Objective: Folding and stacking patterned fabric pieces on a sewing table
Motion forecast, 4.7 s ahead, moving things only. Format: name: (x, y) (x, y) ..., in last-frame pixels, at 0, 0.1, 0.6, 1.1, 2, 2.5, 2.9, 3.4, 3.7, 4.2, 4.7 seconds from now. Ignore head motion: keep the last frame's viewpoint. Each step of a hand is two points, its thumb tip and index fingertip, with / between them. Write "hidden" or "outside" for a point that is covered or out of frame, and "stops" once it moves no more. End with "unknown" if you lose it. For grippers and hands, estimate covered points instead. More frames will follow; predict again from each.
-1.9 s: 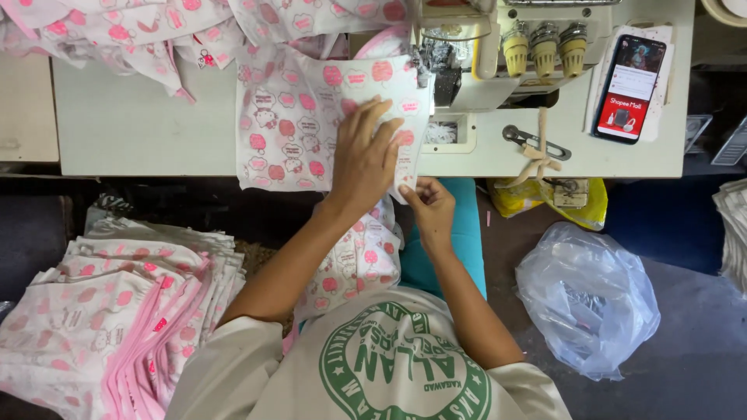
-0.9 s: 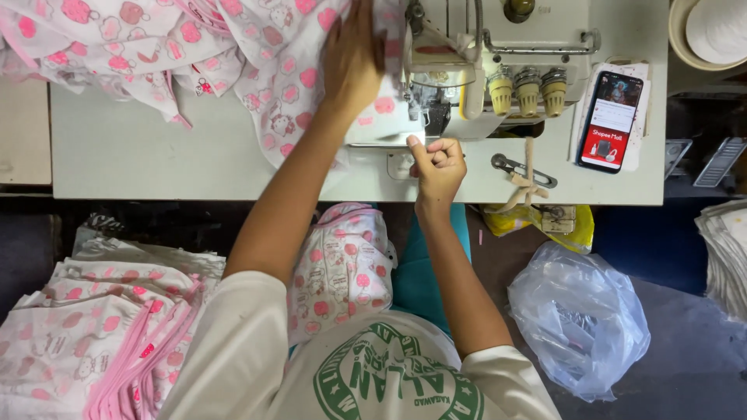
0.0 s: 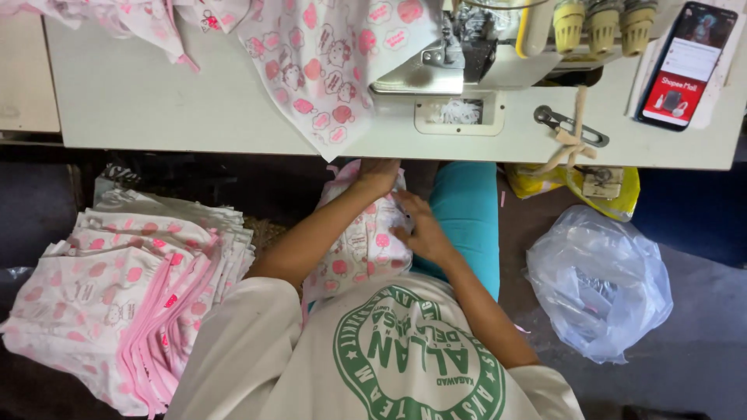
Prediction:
white and pink printed garment piece: (364, 239) (362, 236) (368, 236) (352, 232) (297, 231) (290, 220) (400, 189) (396, 210) (370, 142) (383, 130) (382, 104)
left hand: (398, 171)/(394, 166) (399, 173)/(396, 169) (387, 189)/(387, 189) (339, 252)/(341, 246) (261, 209)/(257, 203) (145, 169)/(146, 177) (295, 153)/(285, 142) (312, 118)/(297, 122) (434, 32)/(428, 29) (465, 78)/(464, 49) (404, 25)/outside
right hand: (394, 228)/(390, 195) (391, 229)/(385, 193) (403, 214)/(412, 183) (377, 258)/(369, 251) (359, 226)/(359, 214) (442, 251)/(430, 252) (492, 217)/(499, 219) (466, 264)/(492, 262) (453, 151)/(469, 134) (472, 110)/(476, 105) (442, 101)/(443, 115)

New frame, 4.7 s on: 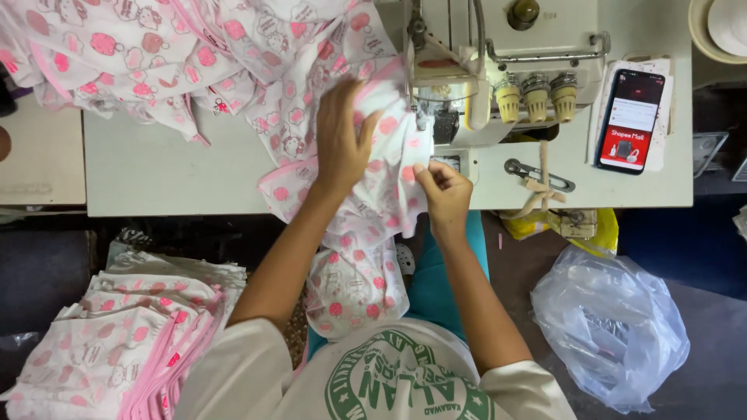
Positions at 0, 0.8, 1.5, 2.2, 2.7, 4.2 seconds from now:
white and pink printed garment piece: (368, 169) (313, 161) (298, 94) (274, 155) stops
white and pink printed garment piece: (356, 286) (356, 286) (356, 286) (361, 283) (357, 280) (291, 278)
left hand: (378, 110)/(362, 82) (405, 163)/(389, 130) (373, 48)/(345, 8) (375, 215)/(370, 216) (366, 229)/(370, 226) (227, 268)/(226, 259)
right hand: (417, 166)/(419, 178) (407, 226)/(406, 226) (420, 156)/(429, 187) (420, 260)/(420, 261) (385, 211)/(388, 201) (365, 294)/(350, 274)

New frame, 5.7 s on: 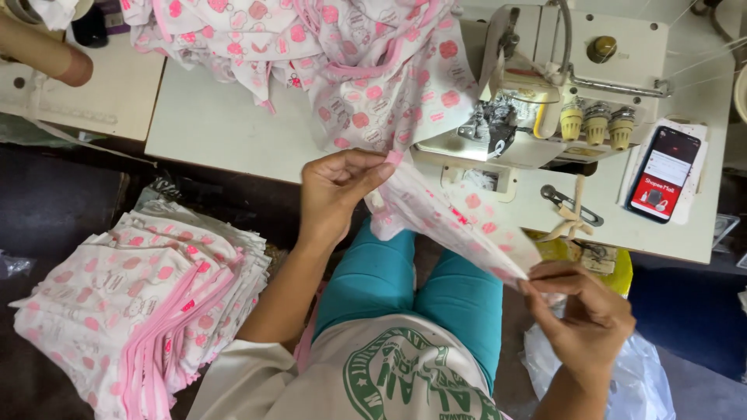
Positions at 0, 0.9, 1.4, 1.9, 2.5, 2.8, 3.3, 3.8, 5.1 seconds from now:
white and pink printed garment piece: (449, 222) (407, 165) (423, 162) (400, 149) (396, 133) (405, 101) (401, 92) (384, 50) (362, 82)
left hand: (390, 172)/(385, 160) (482, 161)/(486, 142) (462, 105)/(468, 99) (346, 120)/(348, 99) (462, 142)/(456, 105) (465, 90)/(455, 52) (414, 51)/(392, 20) outside (163, 239)/(134, 210)
right hand: (517, 287)/(532, 287) (476, 188)/(475, 187) (467, 183)/(465, 193) (449, 201)/(450, 203) (458, 207)/(455, 212) (478, 163)/(474, 180) (500, 198)/(494, 226) (493, 250)/(488, 270) (425, 244)/(430, 270)

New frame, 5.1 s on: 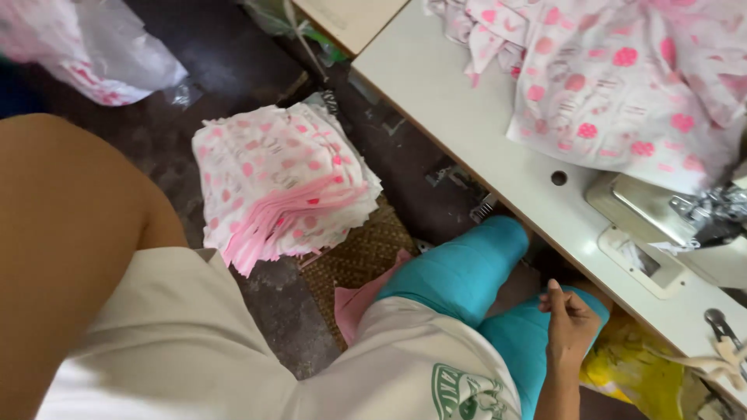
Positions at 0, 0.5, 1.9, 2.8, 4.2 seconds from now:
bunch of pink-trimmed printed fabric pieces: (268, 181) (268, 181) (268, 181) (248, 175) (249, 171)
left hand: (332, 142)/(331, 107) (342, 171)/(342, 115) (341, 177)/(356, 159) (323, 143)/(309, 141) (287, 127)/(277, 117)
right hand: (554, 284)/(543, 310) (533, 292)/(526, 318) (533, 300)/(526, 325) (552, 322)/(541, 344) (547, 323)/(536, 343)

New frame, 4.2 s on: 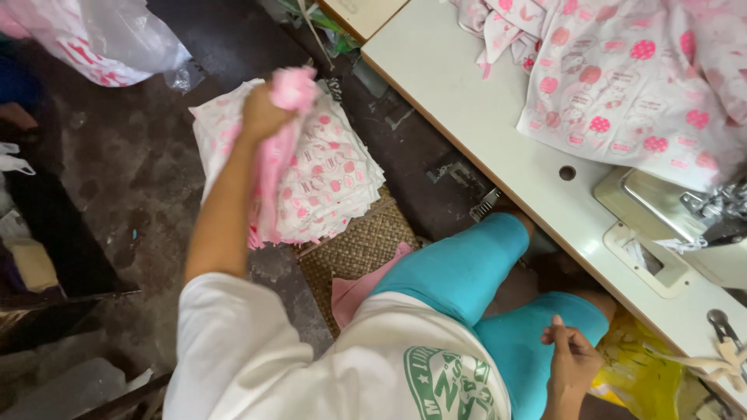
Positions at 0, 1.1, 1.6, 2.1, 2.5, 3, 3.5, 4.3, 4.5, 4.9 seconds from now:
bunch of pink-trimmed printed fabric pieces: (259, 152) (463, 276) (478, 282) (464, 277) (499, 280) stops
white and pink printed garment piece: hidden hidden (470, 280) (452, 276) (458, 270) (458, 270) (465, 266) (453, 267) stops
left hand: (302, 107)/(292, 96) (479, 234)/(574, 180) (462, 266)/(463, 234) (418, 227)/(406, 215) (537, 258)/(550, 240) (540, 263)/(544, 256) (542, 261)/(544, 256) (508, 297)/(512, 299) (512, 298)/(512, 296) (506, 293)/(508, 293)
right hand: (558, 318)/(546, 339) (484, 309)/(499, 256) (511, 313)/(502, 309) (501, 311)/(518, 300) (478, 331)/(476, 304) (543, 292)/(543, 291) (608, 365)/(617, 359) outside (577, 320)/(579, 301) outside/(642, 413)

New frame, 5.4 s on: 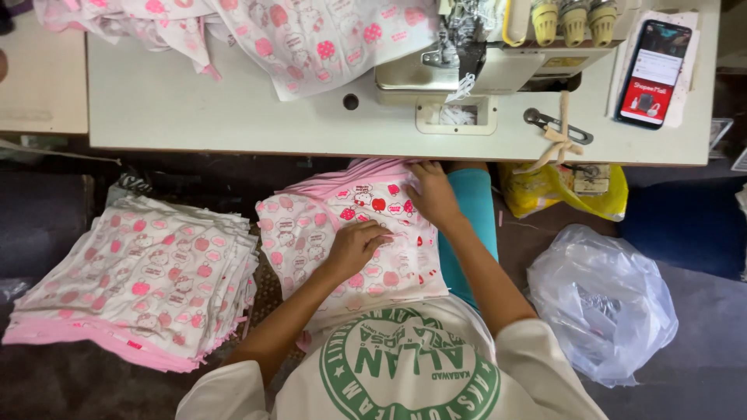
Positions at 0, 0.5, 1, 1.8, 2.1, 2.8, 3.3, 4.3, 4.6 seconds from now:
white and pink printed garment piece: (338, 254) (347, 250) (322, 244) (335, 196) (409, 234) (387, 148) (364, 133) (366, 93) (350, 87)
left hand: (388, 238)/(390, 235) (392, 187)/(388, 182) (320, 155)/(318, 147) (208, 151)/(185, 134) (304, 142)/(296, 124) (433, 8)/outside (445, 86)/(445, 66) (310, 79)/(294, 55) (397, 86)/(399, 73)
right hand: (403, 186)/(402, 167) (406, 187)/(402, 179) (361, 249)/(366, 246) (498, 242)/(500, 242) (545, 240)/(556, 245) (475, 192)/(493, 177) (441, 124)/(448, 131) (421, 141)/(428, 153) (415, 161)/(418, 165)

